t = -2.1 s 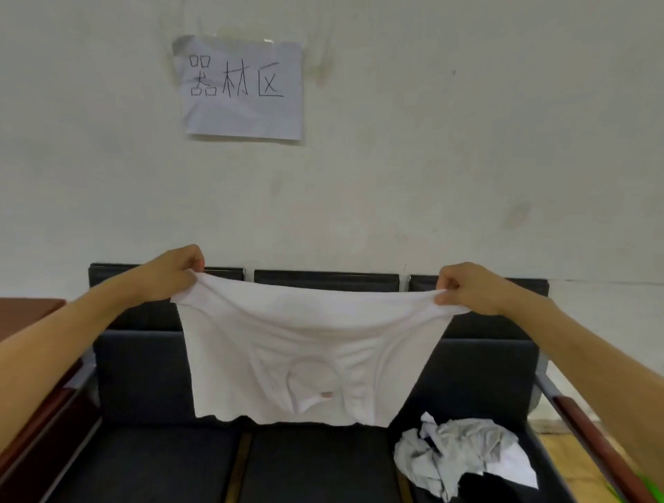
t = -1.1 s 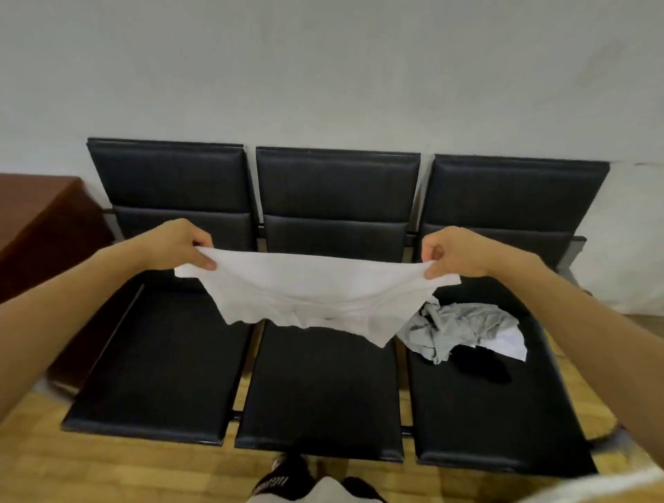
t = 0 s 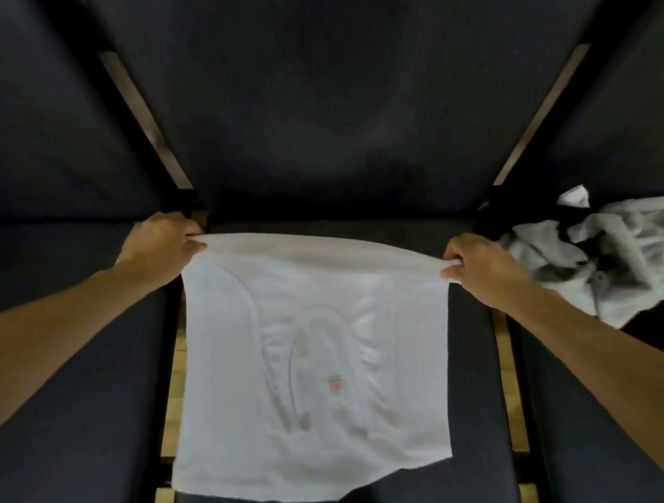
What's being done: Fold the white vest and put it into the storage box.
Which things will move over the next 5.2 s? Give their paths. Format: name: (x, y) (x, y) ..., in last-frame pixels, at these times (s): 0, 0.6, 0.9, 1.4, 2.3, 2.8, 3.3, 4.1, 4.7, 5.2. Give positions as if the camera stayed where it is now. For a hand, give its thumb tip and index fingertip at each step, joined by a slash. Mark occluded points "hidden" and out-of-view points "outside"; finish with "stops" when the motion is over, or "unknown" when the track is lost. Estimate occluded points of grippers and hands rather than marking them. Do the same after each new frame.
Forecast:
white vest: (316, 363) (312, 412) (313, 420) (319, 439) (313, 434) (327, 398) (331, 397) (345, 376) hidden hidden
left hand: (203, 241)/(197, 245) (143, 414)/(157, 395) outside/(166, 483) outside outside/(273, 435) (293, 383)/(253, 369) (304, 372)/(304, 367) (259, 278)/(256, 264) unknown
right hand: (440, 267)/(446, 262) (495, 423)/(470, 405) (490, 491)/(467, 472) outside (347, 383)/(340, 357) (359, 375)/(391, 369) (381, 385)/(374, 398) (449, 356)/(428, 310) unknown

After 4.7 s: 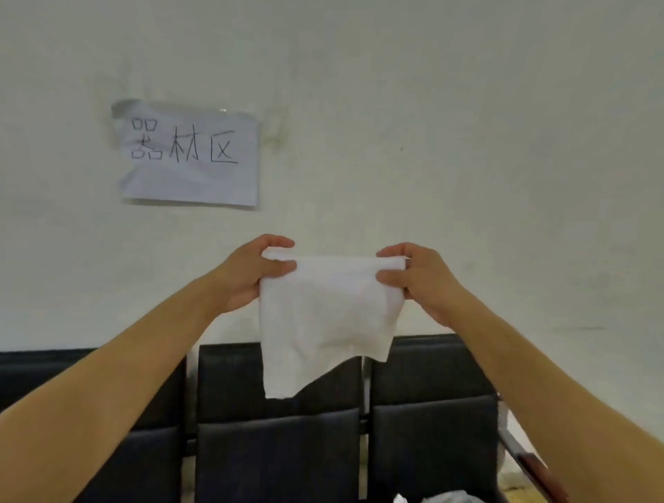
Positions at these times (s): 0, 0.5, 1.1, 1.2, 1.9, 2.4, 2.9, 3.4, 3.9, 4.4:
white vest: (328, 313) (370, 262) (478, 274) (521, 288) outside outside hidden outside outside outside
left hand: (296, 265)/(297, 245) (345, 207)/(358, 171) (452, 206)/(451, 202) (493, 219)/(487, 218) outside outside outside outside outside outside
right hand: (379, 274)/(378, 256) (433, 213)/(436, 185) (575, 232)/(571, 218) (635, 248)/(633, 239) outside unknown

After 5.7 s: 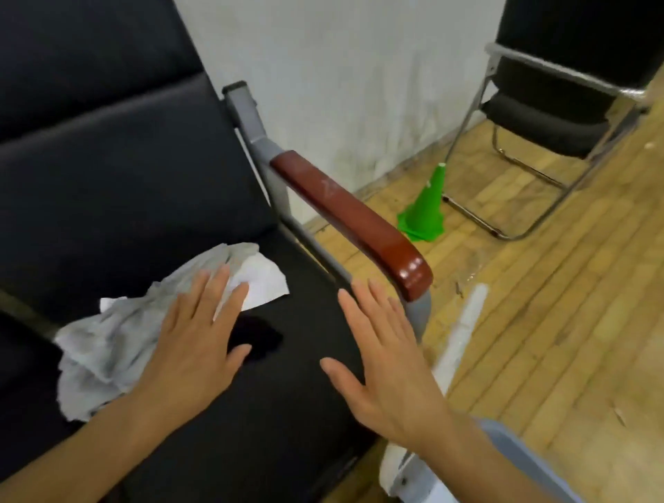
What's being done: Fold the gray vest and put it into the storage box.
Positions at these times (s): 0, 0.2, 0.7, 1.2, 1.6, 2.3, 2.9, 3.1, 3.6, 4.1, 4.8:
gray vest: (156, 311) (156, 311) (96, 288) hidden hidden hidden hidden hidden hidden hidden hidden
left hand: (236, 359)/(234, 286) (158, 375)/(147, 327) (78, 311)/(89, 325) unknown
right hand: (317, 355)/(334, 286) (214, 345)/(226, 302) (99, 348)/(122, 295) unknown

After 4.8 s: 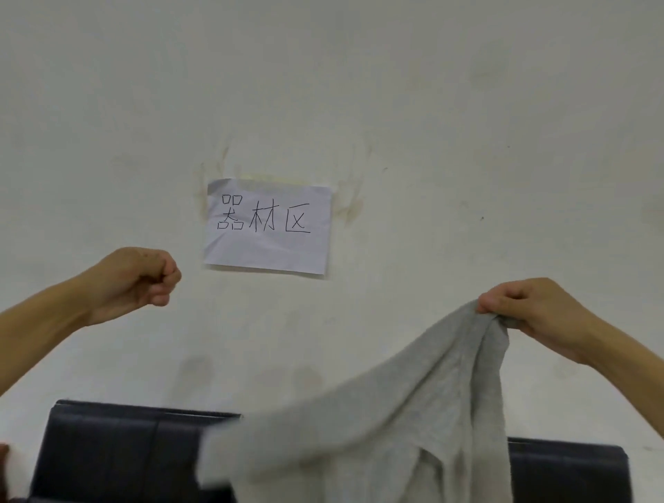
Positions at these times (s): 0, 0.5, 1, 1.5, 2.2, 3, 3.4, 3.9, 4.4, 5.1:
gray vest: (410, 430) (474, 430) (371, 408) (400, 376) (380, 376) (347, 373) (333, 389) (338, 413) (359, 453) outside
left hand: (166, 277)/(169, 276) (312, 326)/(317, 328) (325, 425)/(333, 408) (285, 330)/(277, 328) (257, 281)/(258, 281) (232, 251)/(244, 249) (202, 285)/(214, 278) (228, 298)/(231, 280) (207, 328)/(212, 327) (175, 471)/(153, 441)
right hand: (486, 308)/(469, 313) (460, 316)/(451, 312) (437, 262)/(435, 253) (500, 259)/(487, 258) (528, 286)/(514, 282) (505, 301)/(484, 296) (494, 303)/(469, 300) (474, 307)/(477, 319) (495, 341)/(500, 343) (432, 469)/(455, 474)

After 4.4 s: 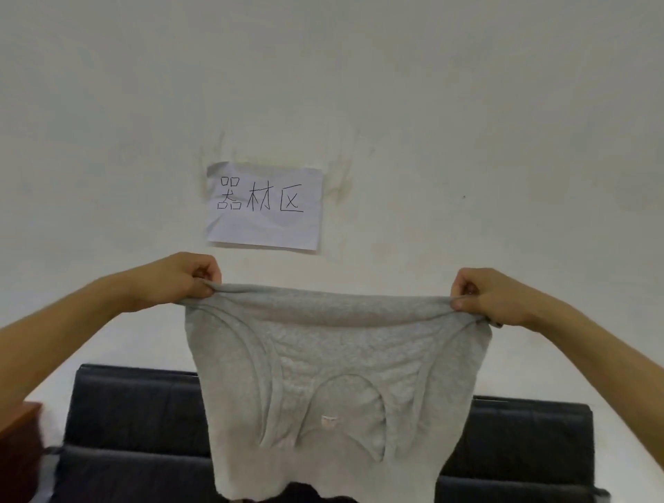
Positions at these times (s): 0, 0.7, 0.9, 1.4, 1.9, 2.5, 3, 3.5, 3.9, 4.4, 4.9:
gray vest: (334, 389) (270, 502) outside outside outside outside outside outside outside outside outside
left hand: (209, 293)/(212, 291) (187, 402)/(169, 380) (195, 404)/(183, 395) (219, 464)/(207, 457) outside outside outside outside outside outside outside
right hand: (452, 303)/(456, 304) (393, 401)/(412, 406) (388, 434)/(405, 433) (414, 484)/(435, 495) outside outside outside outside outside outside outside

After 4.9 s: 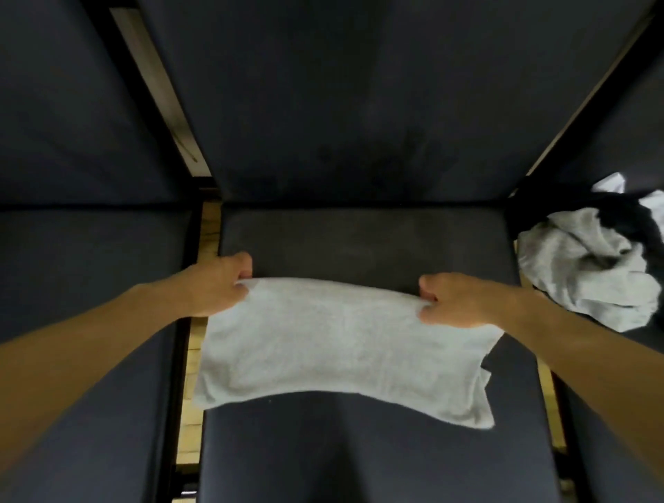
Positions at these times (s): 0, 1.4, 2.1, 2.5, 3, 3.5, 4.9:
gray vest: (344, 340) (360, 324) (364, 321) (361, 341) (355, 339) (351, 338) (334, 381)
left hand: (247, 287)/(246, 285) (299, 345)/(301, 318) (236, 364)/(257, 351) (201, 380)/(222, 364) (236, 409)/(244, 387) (346, 382)/(328, 353) (309, 370)/(288, 317)
right hand: (419, 313)/(425, 306) (427, 355)/(428, 334) (480, 366)/(473, 361) (499, 397)/(490, 393) (480, 471)/(456, 437) (360, 286)/(350, 247) (384, 398)/(415, 358)

